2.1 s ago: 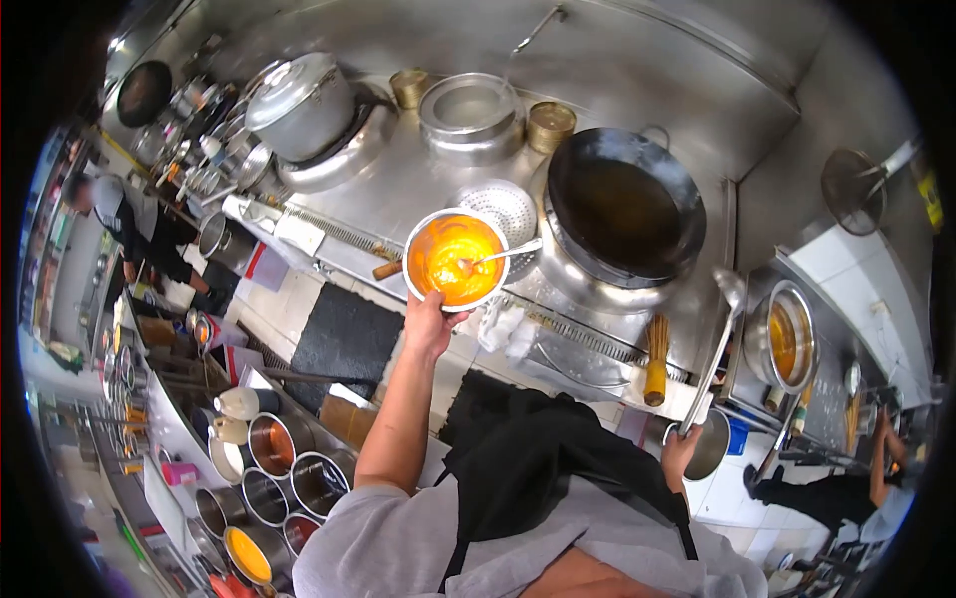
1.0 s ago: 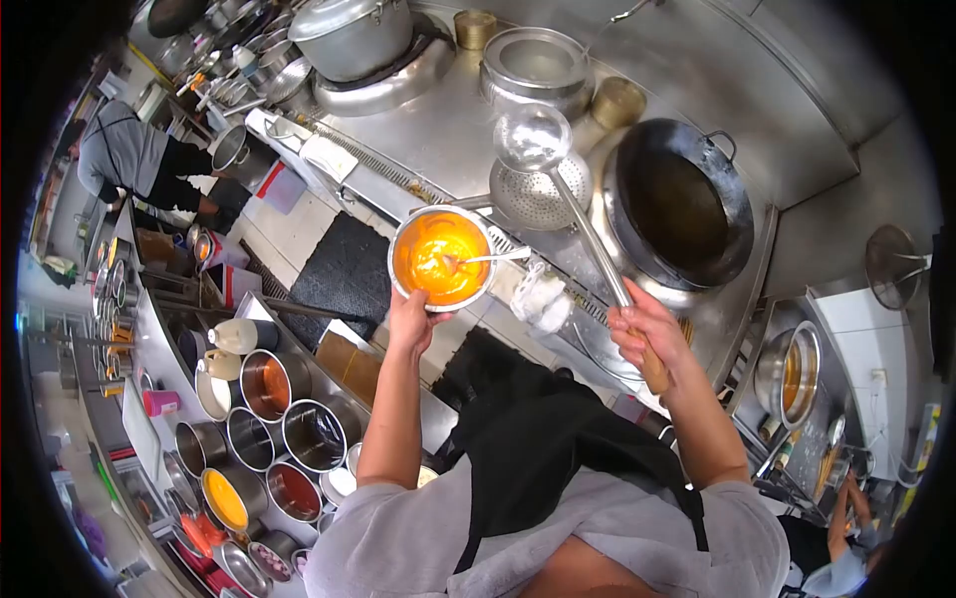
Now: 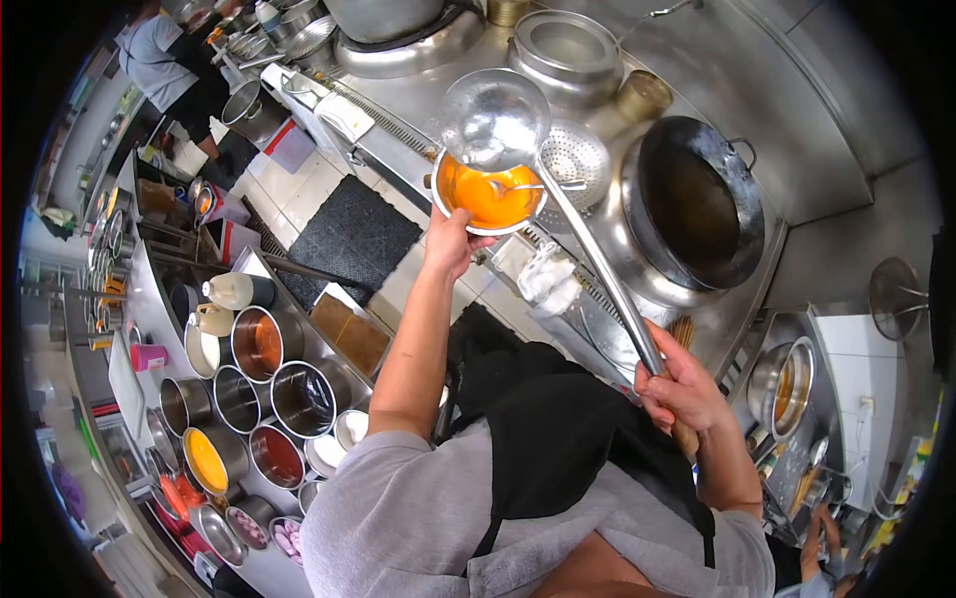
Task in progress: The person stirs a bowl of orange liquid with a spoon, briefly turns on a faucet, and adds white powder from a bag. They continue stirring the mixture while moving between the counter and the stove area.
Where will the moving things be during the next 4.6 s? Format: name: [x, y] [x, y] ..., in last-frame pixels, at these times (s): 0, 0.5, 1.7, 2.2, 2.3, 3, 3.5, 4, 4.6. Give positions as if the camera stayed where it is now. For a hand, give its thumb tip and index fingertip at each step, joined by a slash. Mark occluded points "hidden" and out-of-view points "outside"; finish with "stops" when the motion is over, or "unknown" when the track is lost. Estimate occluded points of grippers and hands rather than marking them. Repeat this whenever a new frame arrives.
metal bowl of orange mixture: [487, 194] [485, 192] [473, 225] [521, 217] [541, 220] [596, 240] stops
small metal spoon: [533, 187] [534, 187] [519, 232] [569, 234] [588, 240] [626, 280] [622, 237] [629, 244] [637, 246]
long steel ladle with wooden grip: [575, 224] [574, 227] [651, 254] [732, 373] [722, 371] [734, 391] stops
left hand: [470, 214]/[460, 185] [467, 214]/[458, 183] [448, 257]/[439, 228] [494, 247]/[489, 216] [513, 247]/[509, 218] [572, 266]/[565, 229] [565, 260]/[557, 228] [564, 253]/[560, 224] [561, 234]/[562, 224]
right hand: [648, 388]/[638, 321] [641, 392]/[635, 323] [650, 346]/[668, 299] [679, 426]/[705, 412] [668, 429]/[692, 415] [656, 302]/[648, 295] [644, 263]/[637, 257] [659, 265]/[648, 259] [668, 269]/[653, 260]

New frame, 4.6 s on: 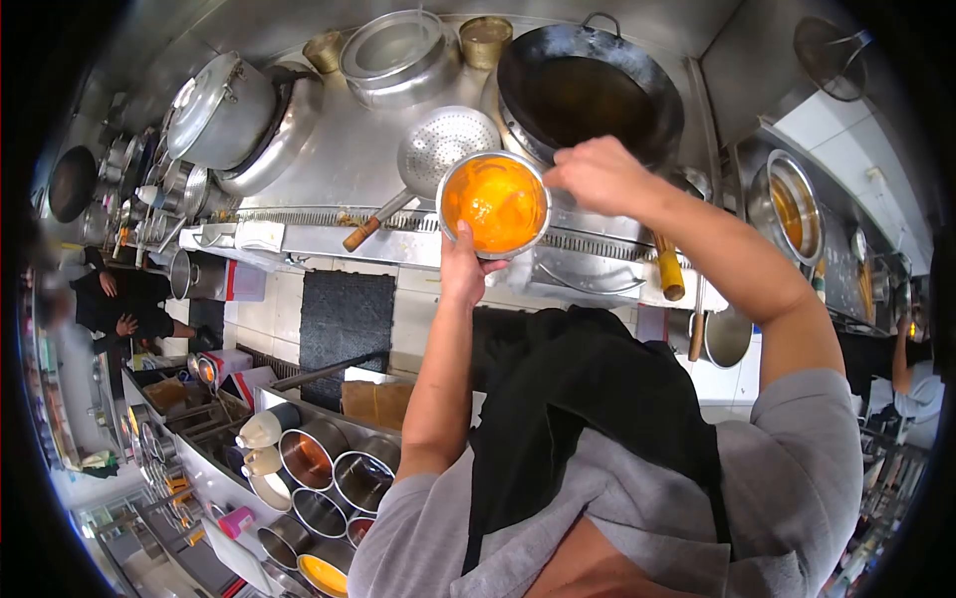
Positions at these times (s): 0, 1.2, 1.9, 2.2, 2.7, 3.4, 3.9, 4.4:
metal bowl of orange mixture: [494, 205] [521, 210] [510, 226] [506, 224] [504, 219] [493, 196] [505, 220] [499, 218]
small metal spoon: [529, 185] [539, 197] [534, 241] [539, 234] [543, 245] [530, 223] [535, 201] [537, 199]
left hand: [462, 221]/[463, 209] [491, 223]/[487, 211] [481, 241]/[478, 229] [477, 239]/[477, 227] [481, 232]/[470, 218] [456, 218]/[459, 204] [476, 235]/[472, 223] [472, 232]/[467, 220]
right hand: [572, 185]/[554, 187] [569, 214]/[573, 214] [579, 236]/[563, 237] [582, 228]/[567, 226] [564, 254]/[561, 261] [568, 228]/[559, 222] [569, 214]/[564, 210] [575, 202]/[572, 202]

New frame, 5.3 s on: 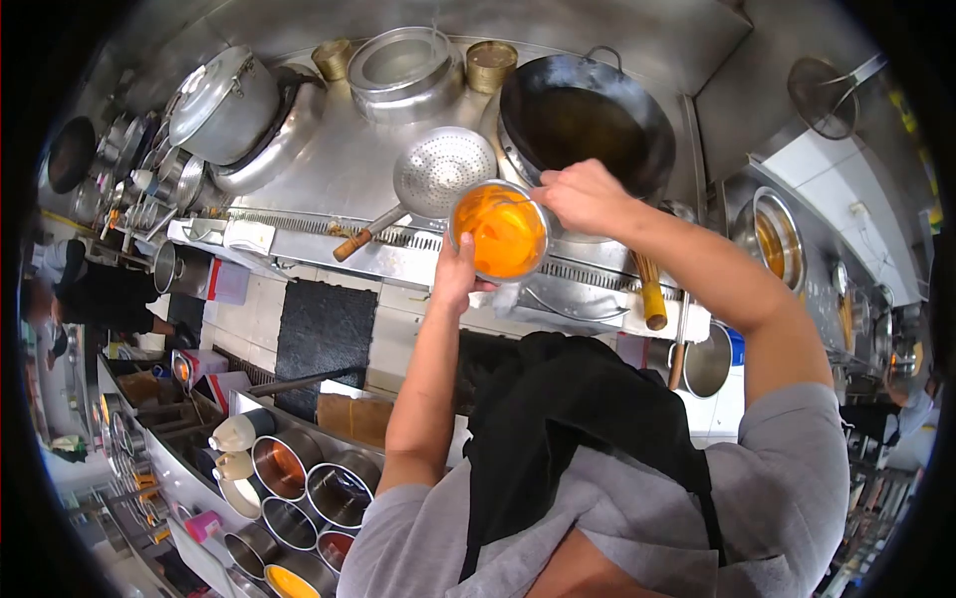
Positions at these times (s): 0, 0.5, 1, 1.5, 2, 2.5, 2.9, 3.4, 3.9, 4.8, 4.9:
metal bowl of orange mixture: [499, 230] [489, 232] [500, 238] [477, 237] [485, 204] [451, 168] [429, 157] [429, 172] [415, 158] [425, 164] [421, 167]
small metal spoon: [524, 200] [528, 248] [513, 222] [510, 221] [524, 195] [487, 202] [455, 137] [444, 183] [439, 142] [442, 153] [440, 171]
left hand: [468, 232]/[465, 223] [462, 245]/[457, 235] [472, 250]/[467, 241] [445, 247]/[446, 241] [465, 215]/[459, 212] [427, 181]/[419, 177] [399, 165]/[399, 169] [406, 174]/[401, 175] [390, 160]/[390, 162] [411, 186]/[397, 165] [410, 186]/[395, 168]
right hand: [558, 203]/[546, 200] [562, 253]/[553, 254] [546, 231]/[548, 232] [536, 230]/[528, 227] [551, 200]/[552, 197] [507, 209]/[509, 214] [479, 142]/[483, 143] [454, 184]/[458, 185] [454, 146]/[460, 146] [459, 157]/[461, 161] [458, 164]/[461, 167]

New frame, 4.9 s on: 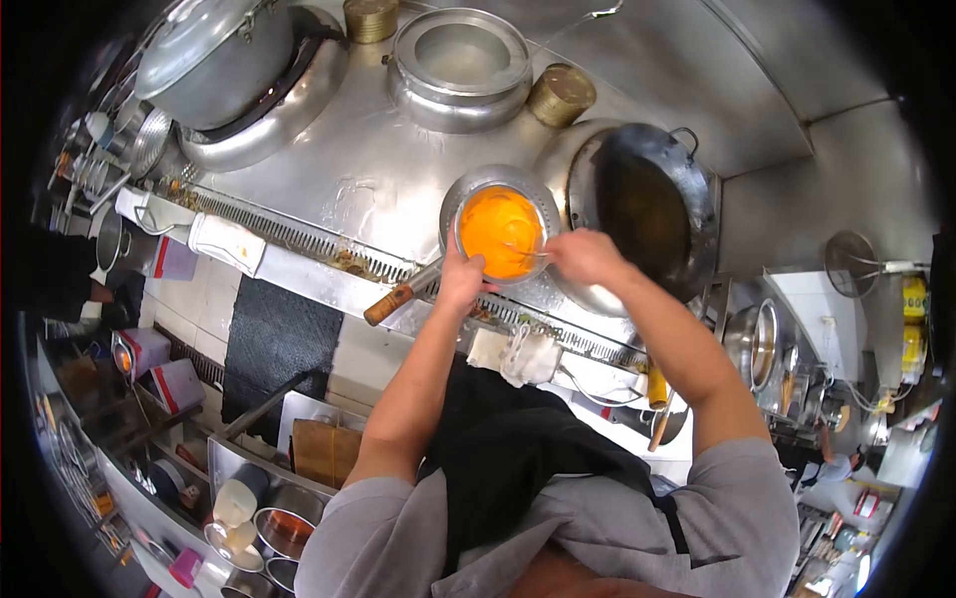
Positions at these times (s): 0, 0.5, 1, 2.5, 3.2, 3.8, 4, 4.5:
metal bowl of orange mixture: [499, 233] [517, 242] [538, 250] [546, 406] [541, 543] [523, 576] [505, 568] [554, 545]
small metal spoon: [529, 253] [544, 259] [560, 256] [590, 376] [549, 532] [539, 565] [545, 563] [570, 557]
left hand: [485, 257]/[460, 219] [501, 271]/[478, 226] [521, 287]/[501, 244] [552, 432]/[489, 422] [552, 547]/[497, 556] [529, 578]/[478, 581] [517, 574]/[475, 566] [559, 558]/[526, 552]
right hand: [558, 257]/[553, 256] [573, 264]/[568, 262] [581, 285]/[576, 280] [615, 365]/[601, 360] [572, 526]/[560, 521] [559, 565]/[547, 561] [571, 561]/[565, 554] [609, 541]/[598, 536]

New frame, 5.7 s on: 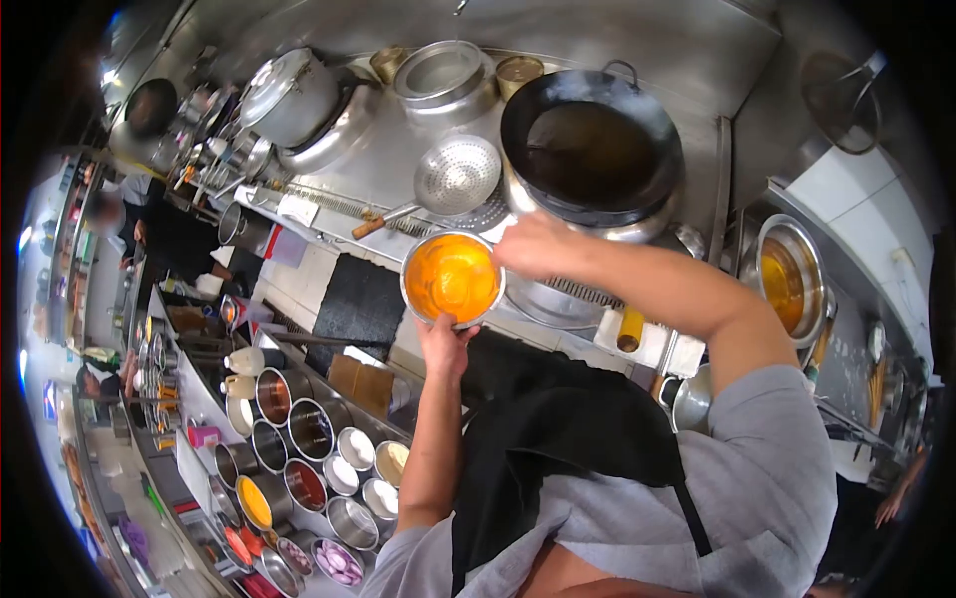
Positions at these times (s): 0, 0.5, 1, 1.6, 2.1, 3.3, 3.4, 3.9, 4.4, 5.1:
metal bowl of orange mixture: [453, 278] [455, 244] [466, 238] [465, 228] [459, 239] [446, 252] [444, 250] [451, 248] [446, 243] [454, 242]
small metal spoon: [482, 263] [452, 237] [489, 224] [489, 222] [475, 247] [461, 236] [454, 260] [466, 239] [484, 257] [475, 257]
left hand: [451, 308]/[436, 289] [445, 272]/[435, 246] [437, 244]/[442, 234] [439, 234]/[443, 225] [436, 245]/[430, 234] [430, 257]/[421, 244] [425, 255]/[420, 243] [430, 253]/[426, 240] [420, 243]/[423, 230] [426, 245]/[427, 233]
right hand: [520, 264]/[520, 264] [477, 251]/[474, 250] [512, 232]/[516, 234] [516, 235]/[515, 234] [491, 234]/[492, 233] [474, 236]/[478, 232] [467, 263]/[468, 258] [480, 244]/[478, 241] [514, 263]/[499, 257] [503, 263]/[492, 258]

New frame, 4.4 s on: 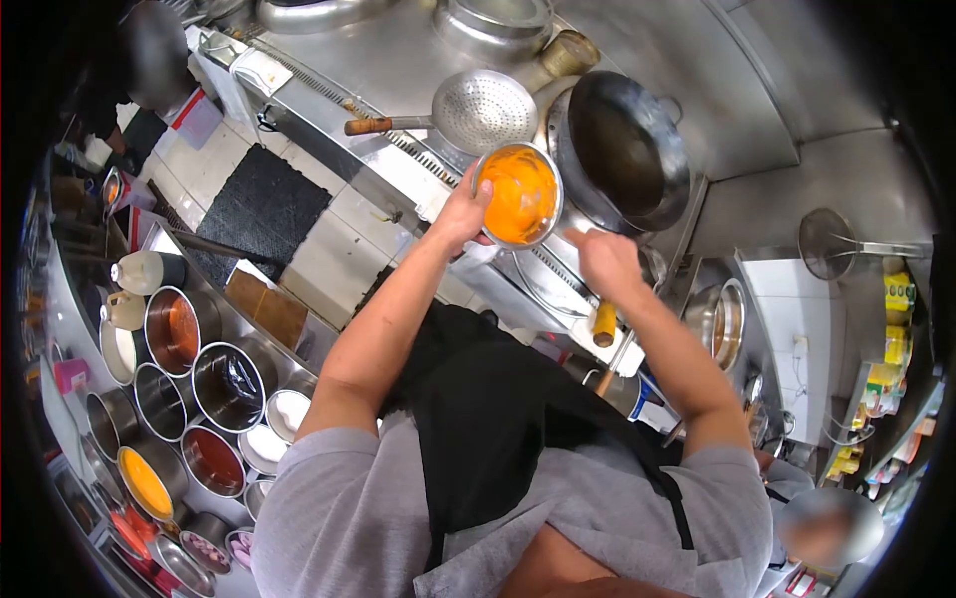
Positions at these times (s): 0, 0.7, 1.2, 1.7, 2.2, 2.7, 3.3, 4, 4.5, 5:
metal bowl of orange mixture: [517, 196] [528, 199] [515, 207] [528, 207] [528, 203] [530, 208] [528, 213] [523, 207] [530, 210] [524, 204]
small metal spoon: [553, 229] [557, 229] [534, 236] [548, 210] [558, 207] [565, 219] [553, 231] [550, 227] [553, 209] [556, 200]
left hand: [492, 183]/[482, 166] [501, 189]/[486, 171] [497, 201]/[481, 181] [505, 200]/[492, 180] [508, 196]/[491, 176] [510, 200]/[495, 178] [499, 191]/[497, 188] [499, 190]/[495, 180] [505, 199]/[496, 187] [501, 194]/[491, 179]
right hand: [590, 251]/[568, 236] [595, 251]/[573, 238] [571, 241]/[553, 234] [568, 228]/[555, 221] [583, 226]/[585, 227] [590, 239]/[590, 241] [570, 252]/[560, 245] [572, 250]/[556, 231] [572, 238]/[562, 229] [585, 228]/[567, 218]

